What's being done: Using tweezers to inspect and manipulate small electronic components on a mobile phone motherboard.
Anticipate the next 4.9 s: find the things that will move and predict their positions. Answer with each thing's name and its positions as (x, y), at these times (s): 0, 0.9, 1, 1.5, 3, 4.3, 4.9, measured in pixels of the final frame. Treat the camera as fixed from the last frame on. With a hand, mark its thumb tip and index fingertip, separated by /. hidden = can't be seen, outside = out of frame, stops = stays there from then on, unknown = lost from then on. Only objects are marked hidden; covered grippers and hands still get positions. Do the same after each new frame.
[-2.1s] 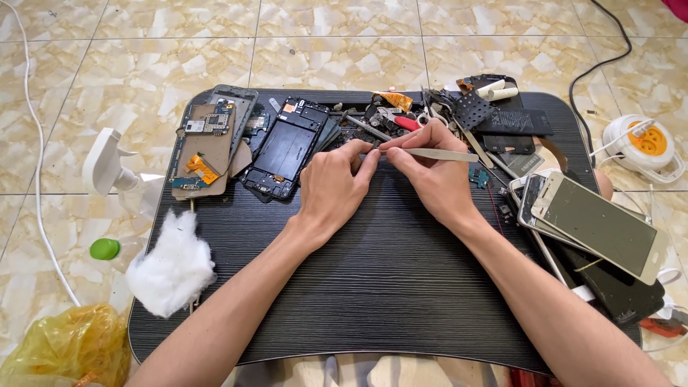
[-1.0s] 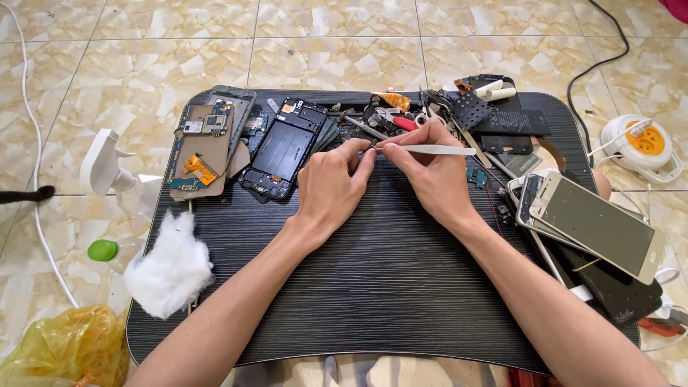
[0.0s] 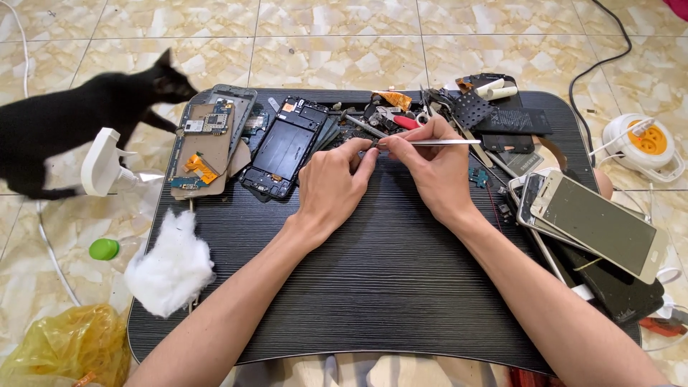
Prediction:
right hand: (385, 141)/(402, 144) (387, 138)/(404, 142) (387, 137)/(404, 140) (384, 139)/(402, 142) (393, 130)/(406, 138) (387, 136)/(400, 142) (394, 130)/(403, 137)

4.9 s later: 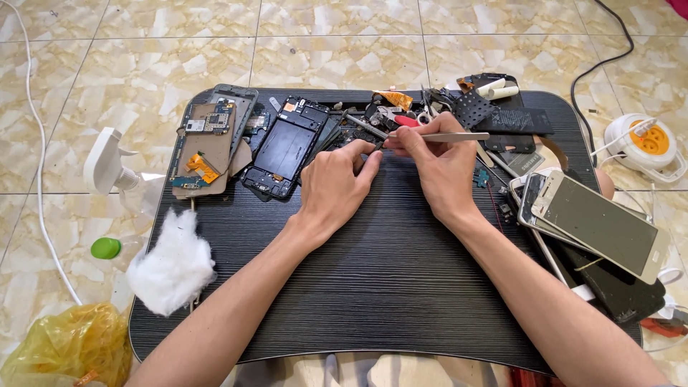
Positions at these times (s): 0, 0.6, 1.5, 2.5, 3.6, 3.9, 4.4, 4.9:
left hand: (375, 154)/(375, 152) (374, 154)/(375, 152) (375, 155)/(375, 154) (375, 155)/(375, 153) (375, 152)/(376, 151) (376, 152)/(374, 152) (375, 154)/(367, 156) (365, 142)/(362, 158)
right hand: (396, 129)/(406, 136) (392, 132)/(403, 137) (388, 134)/(400, 140) (385, 138)/(397, 146) (387, 146)/(398, 142) (402, 140)/(411, 132) (386, 147)/(395, 142) (387, 146)/(394, 142)

